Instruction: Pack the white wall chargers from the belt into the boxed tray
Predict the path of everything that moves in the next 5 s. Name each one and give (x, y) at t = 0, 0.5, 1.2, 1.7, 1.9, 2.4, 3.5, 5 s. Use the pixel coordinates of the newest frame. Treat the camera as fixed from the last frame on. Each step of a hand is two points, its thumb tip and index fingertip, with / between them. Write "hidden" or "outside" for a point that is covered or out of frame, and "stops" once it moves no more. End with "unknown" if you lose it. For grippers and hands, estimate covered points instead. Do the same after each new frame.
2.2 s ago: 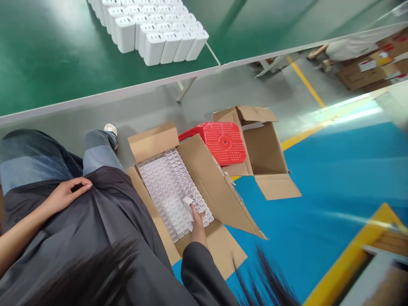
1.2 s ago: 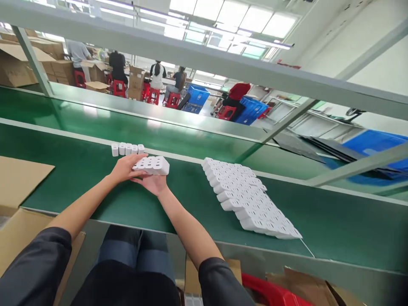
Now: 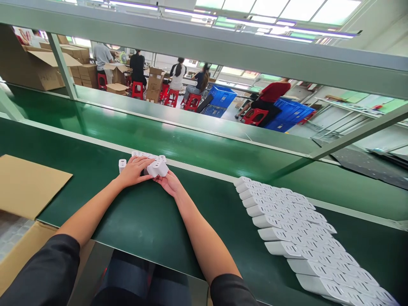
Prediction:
left hand: (152, 176)/(154, 161) (156, 174)/(156, 172) (160, 200)/(160, 186) (157, 177)/(156, 169) (156, 178)/(157, 169) (149, 171)/(147, 158) unknown
right hand: (158, 170)/(157, 165) (164, 168)/(162, 166) (173, 182)/(163, 169) (167, 182)/(167, 170) (166, 178)/(165, 170) (160, 179)/(159, 166) outside outside

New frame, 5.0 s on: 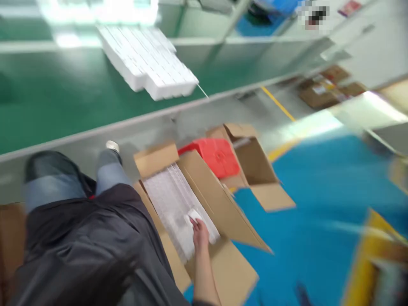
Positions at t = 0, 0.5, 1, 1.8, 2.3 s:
small bunch of white wall chargers: (193, 218) (79, 116) outside outside outside
right hand: (199, 214)/(196, 219) (89, 120)/(94, 120) outside outside outside/(10, 68)

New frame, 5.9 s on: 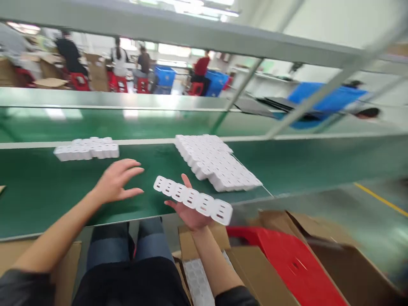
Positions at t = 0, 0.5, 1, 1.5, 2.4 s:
row of white wall chargers: (193, 199) (103, 160) (96, 160) (89, 162) (84, 165)
right hand: (205, 194)/(183, 176) (104, 154)/(92, 157) (101, 160)/(99, 160) (100, 162)/(99, 161) (106, 171)/(99, 161)

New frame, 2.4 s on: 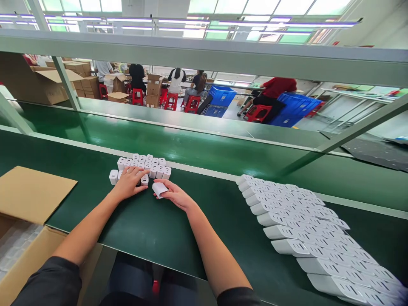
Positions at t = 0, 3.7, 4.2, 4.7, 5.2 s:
row of white wall chargers: hidden hidden hidden outside (191, 214)
right hand: (161, 196)/(154, 181) outside unknown

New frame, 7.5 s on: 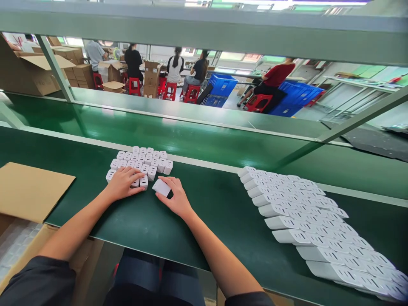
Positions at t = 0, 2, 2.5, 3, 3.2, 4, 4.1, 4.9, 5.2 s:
row of white wall chargers: (142, 181) hidden hidden hidden (130, 180) (130, 180) (130, 180) hidden hidden
row of white wall chargers: hidden hidden outside outside outside (145, 202) (145, 200) (141, 196) (141, 197)
right hand: (159, 194)/(158, 180) outside outside outside outside/(286, 288) (150, 208)/(144, 192) (150, 205)/(145, 193) (159, 204)/(156, 193) (159, 206)/(154, 193)

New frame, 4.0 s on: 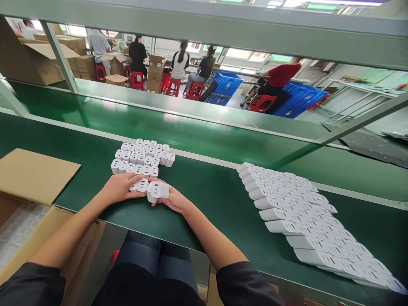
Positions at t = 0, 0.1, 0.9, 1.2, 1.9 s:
left hand: (144, 193)/(143, 178) (142, 193)/(140, 179) (141, 192)/(141, 179) (138, 188)/(143, 179) (146, 193)/(155, 183)
right hand: (154, 194)/(148, 180) (154, 192)/(149, 181) (162, 191)/(159, 182) (162, 193)/(157, 181) (163, 191)/(154, 182)

